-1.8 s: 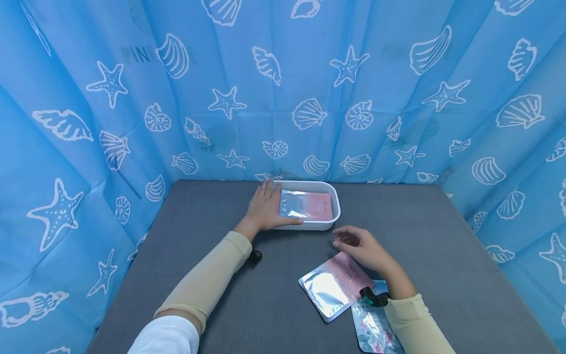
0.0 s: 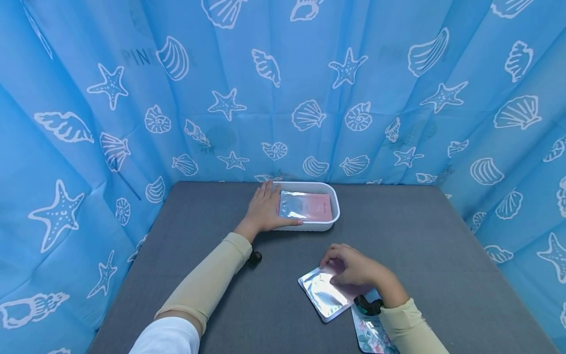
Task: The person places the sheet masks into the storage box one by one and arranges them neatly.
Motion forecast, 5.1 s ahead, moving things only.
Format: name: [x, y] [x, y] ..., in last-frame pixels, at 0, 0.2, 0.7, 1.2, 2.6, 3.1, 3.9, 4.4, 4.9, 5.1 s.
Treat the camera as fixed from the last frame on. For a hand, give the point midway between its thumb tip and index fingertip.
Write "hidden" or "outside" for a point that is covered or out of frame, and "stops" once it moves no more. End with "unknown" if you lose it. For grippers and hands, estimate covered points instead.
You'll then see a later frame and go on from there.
pink and blue sheet mask packet: [334, 286] [335, 286] [335, 286] [335, 284] [331, 274] [330, 274] [334, 280] [334, 279] [338, 262] [342, 252]
right hand: [332, 276] [331, 274] [333, 277] [331, 275] [328, 261] [329, 261] [334, 270] [336, 268] [342, 252] [346, 243]

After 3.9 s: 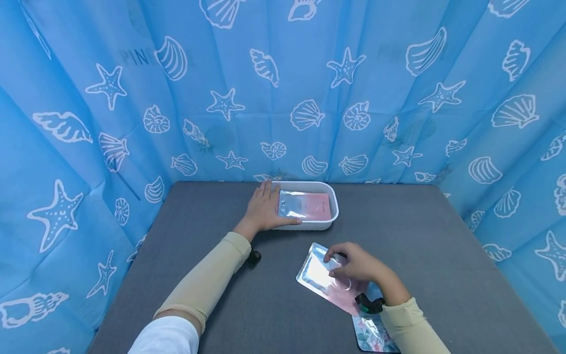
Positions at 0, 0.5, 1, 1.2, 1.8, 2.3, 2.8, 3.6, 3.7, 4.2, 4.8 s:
pink and blue sheet mask packet: [333, 279] [333, 278] [336, 261] [341, 251] [349, 227] [343, 221] [336, 218] [334, 218] [334, 218] [330, 217] [324, 213]
right hand: [332, 269] [335, 267] [341, 251] [345, 242] [360, 219] [354, 212] [351, 206] [349, 208] [349, 208] [344, 205] [340, 202]

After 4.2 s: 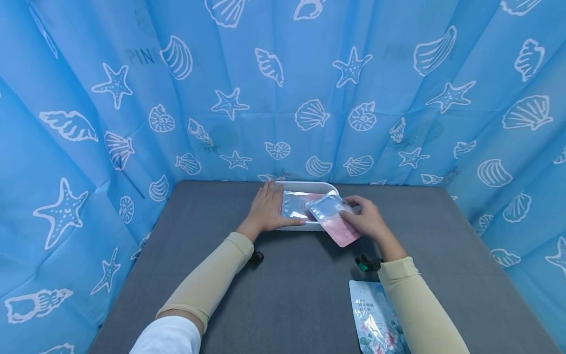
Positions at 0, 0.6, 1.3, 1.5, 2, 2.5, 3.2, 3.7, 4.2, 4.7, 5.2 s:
pink and blue sheet mask packet: [334, 218] [328, 214] [315, 210] [314, 210] [313, 210] [313, 210] [322, 207] [320, 204] [314, 203] [306, 206] [308, 204]
right hand: [348, 206] [345, 203] [334, 196] [334, 197] [329, 214] [325, 224] [347, 217] [350, 212] [341, 210] [340, 212] [356, 225]

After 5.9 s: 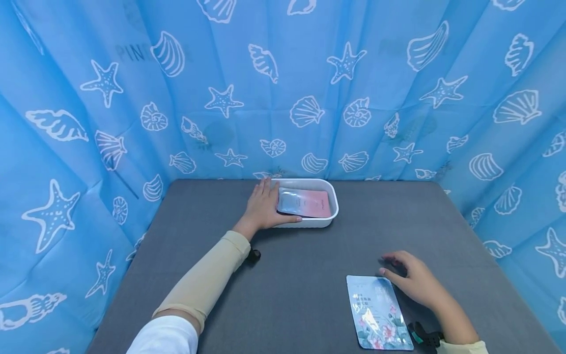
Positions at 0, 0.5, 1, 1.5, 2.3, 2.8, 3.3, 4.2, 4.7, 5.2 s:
blue floral sheet mask packet: [378, 312] [378, 312] [380, 310] [382, 309] [378, 310] [377, 310] [377, 310] [372, 306] [370, 297] [364, 273]
right hand: [385, 264] [391, 284] [382, 293] [382, 292] [378, 290] [377, 295] [374, 293] [368, 287] [368, 273] [368, 249]

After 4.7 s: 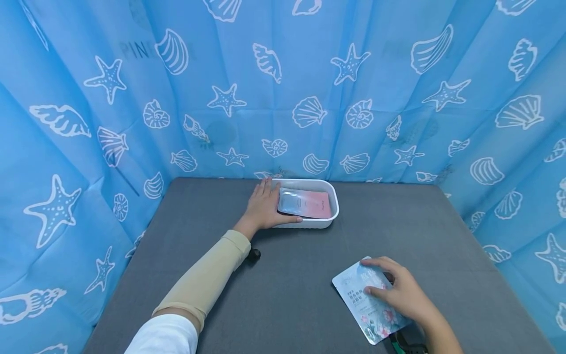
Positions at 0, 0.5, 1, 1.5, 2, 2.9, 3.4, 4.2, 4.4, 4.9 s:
blue floral sheet mask packet: [371, 299] [366, 274] [365, 249] [355, 231] [346, 220] [336, 206] [323, 201] [312, 201] stops
right hand: [368, 275] [368, 250] [370, 226] [361, 210] [356, 201] [359, 202] [350, 204] [339, 206] stops

